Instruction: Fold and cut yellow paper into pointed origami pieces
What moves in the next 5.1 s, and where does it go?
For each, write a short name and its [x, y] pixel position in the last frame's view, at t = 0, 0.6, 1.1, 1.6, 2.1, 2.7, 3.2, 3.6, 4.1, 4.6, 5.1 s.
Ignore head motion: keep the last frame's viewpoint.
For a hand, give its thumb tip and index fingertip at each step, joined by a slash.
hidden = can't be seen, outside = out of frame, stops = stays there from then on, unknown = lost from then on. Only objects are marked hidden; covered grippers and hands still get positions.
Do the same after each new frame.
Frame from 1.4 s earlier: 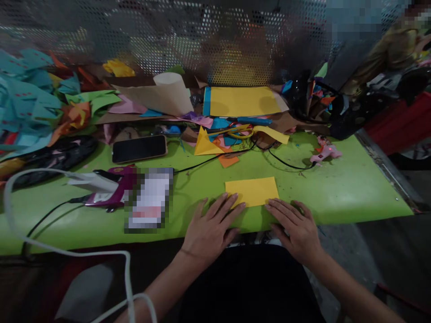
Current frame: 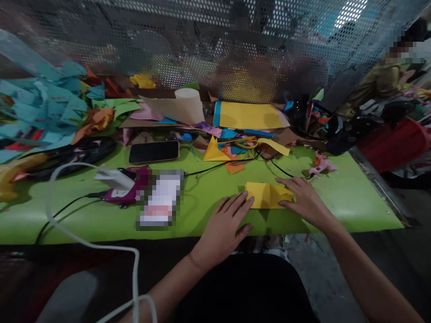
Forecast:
yellow origami paper square: [269, 196] [266, 186] [250, 201] [251, 210] [253, 213] [252, 201] [253, 190] [258, 189] [253, 186] [253, 187] [247, 186]
left hand: [249, 223]/[254, 199] [245, 202]/[225, 179] [242, 204]/[240, 191] [241, 203]/[243, 193] [247, 205]/[250, 198] [248, 194]/[252, 193] [263, 217]/[246, 180] [244, 195]/[249, 198] [244, 190]/[246, 193] [250, 197]/[245, 188] [245, 196]/[237, 187]
right hand: [280, 197]/[277, 182] [275, 203]/[272, 204] [263, 226]/[250, 224] [286, 194]/[279, 176] [276, 205]/[275, 198] [268, 183]/[278, 180] [271, 178]/[279, 176] [278, 177]/[285, 169] [260, 193]/[260, 184] [264, 187]/[264, 183] [275, 179]/[274, 181]

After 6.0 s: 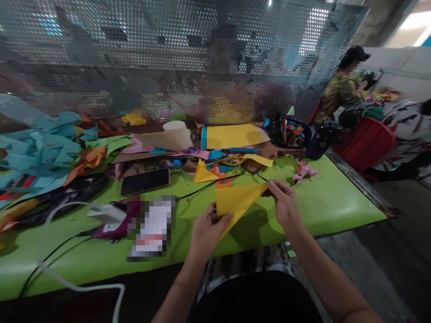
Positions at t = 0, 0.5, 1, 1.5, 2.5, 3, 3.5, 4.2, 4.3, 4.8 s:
yellow origami paper square: [235, 201] [240, 195] [250, 187] [254, 185] [251, 189] [245, 196] [237, 197] [236, 200] [236, 201] [241, 193]
left hand: [233, 212]/[227, 202] [240, 215]/[235, 206] [234, 217]/[233, 221] [234, 215]/[235, 225] [244, 212]/[242, 211] [242, 210]/[238, 213] [234, 208]/[234, 218] [228, 208]/[235, 208] [213, 202]/[231, 201] [229, 206]/[225, 182]
right hand: [269, 182]/[267, 185] [245, 202]/[246, 202] [254, 196]/[256, 194] [259, 195]/[262, 191] [255, 198]/[257, 196] [280, 178]/[278, 181] [251, 195]/[246, 187] [253, 200]/[250, 196] [253, 200]/[251, 197] [263, 192]/[256, 185]

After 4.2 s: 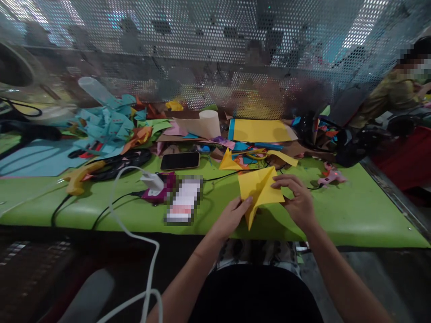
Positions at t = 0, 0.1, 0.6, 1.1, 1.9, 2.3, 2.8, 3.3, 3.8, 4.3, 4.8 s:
yellow origami paper square: [259, 190] [260, 191] [264, 184] [271, 175] [268, 156] [270, 165] [272, 160] [274, 157] [276, 155] stops
left hand: [251, 195]/[255, 198] [239, 187]/[253, 190] [251, 195]/[249, 172] [255, 174]/[257, 176] [253, 155]/[256, 157] [256, 160]/[260, 161] [253, 157]/[256, 157] [260, 163]/[262, 152] [263, 165]/[263, 152] [265, 163]/[263, 158] [266, 162]/[264, 158]
right hand: [275, 193]/[274, 188] [275, 193]/[275, 190] [286, 187]/[279, 180] [271, 177]/[268, 173] [266, 158]/[263, 158] [267, 159]/[266, 158] [260, 166]/[260, 164] [266, 158]/[263, 161] [269, 156]/[265, 157] stops

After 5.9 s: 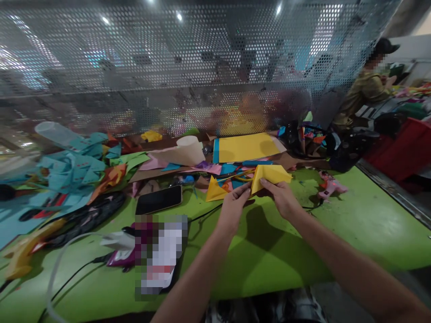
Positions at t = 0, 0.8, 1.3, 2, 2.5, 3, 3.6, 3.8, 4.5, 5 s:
yellow origami paper square: [269, 176] [270, 175] [269, 176] [269, 177] [263, 175] [270, 189] [268, 185] [267, 186] [266, 187] [265, 191]
left hand: [255, 188]/[254, 183] [255, 189]/[253, 182] [256, 190]/[254, 183] [256, 190]/[253, 184] [251, 189]/[249, 183] [246, 193]/[254, 185] [252, 192]/[249, 181] [250, 190]/[247, 182] [240, 184]/[244, 181] [246, 189]/[250, 192]
right hand: [260, 180]/[259, 180] [261, 179]/[257, 179] [259, 180]/[261, 186] [257, 182]/[259, 187] [273, 170]/[275, 174] [267, 179]/[263, 169] [270, 175]/[271, 176] [270, 176]/[271, 176] [268, 178]/[270, 178] [265, 181]/[266, 182]

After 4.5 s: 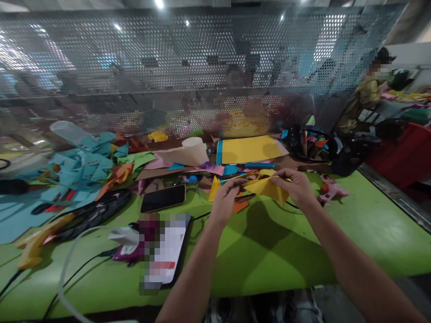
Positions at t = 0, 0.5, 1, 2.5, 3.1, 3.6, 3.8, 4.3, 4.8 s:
yellow origami paper square: [268, 188] [267, 192] [265, 199] [263, 181] [265, 178] [265, 179] [258, 176] [268, 176] [271, 176]
left hand: [242, 185]/[247, 182] [248, 189]/[252, 193] [252, 193]/[255, 195] [251, 186]/[251, 188] [255, 186]/[255, 190] [254, 187]/[255, 188] [249, 185]/[251, 183] [250, 184]/[251, 196] [255, 187]/[251, 192]
right hand: [270, 179]/[272, 179] [267, 183]/[268, 183] [261, 188]/[261, 188] [257, 195]/[259, 189] [256, 195]/[257, 190] [258, 194]/[258, 190] [259, 194]/[256, 192] [257, 189]/[258, 187] [259, 187]/[261, 185]

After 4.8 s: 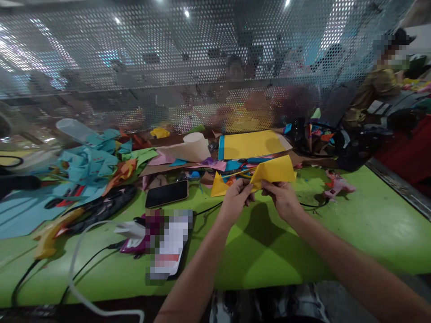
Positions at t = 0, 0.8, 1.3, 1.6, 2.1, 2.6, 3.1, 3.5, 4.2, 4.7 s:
yellow origami paper square: [273, 171] [269, 174] [268, 187] [270, 197] [269, 191] [267, 196] [263, 197] [263, 192] [266, 200] [265, 201]
left hand: [257, 183]/[252, 188] [253, 182]/[251, 190] [253, 191]/[254, 197] [257, 194]/[257, 200] [250, 188]/[251, 194] [254, 189]/[256, 184] [252, 186]/[254, 191] [250, 182]/[248, 189] [257, 187]/[258, 194] [257, 186]/[258, 188]
right hand: [261, 182]/[263, 180] [257, 187]/[259, 184] [263, 185]/[263, 171] [261, 188]/[262, 189] [269, 179]/[271, 181] [263, 183]/[266, 187] [263, 184]/[260, 182] [268, 186]/[262, 171] [265, 186]/[260, 187] [264, 187]/[257, 187]

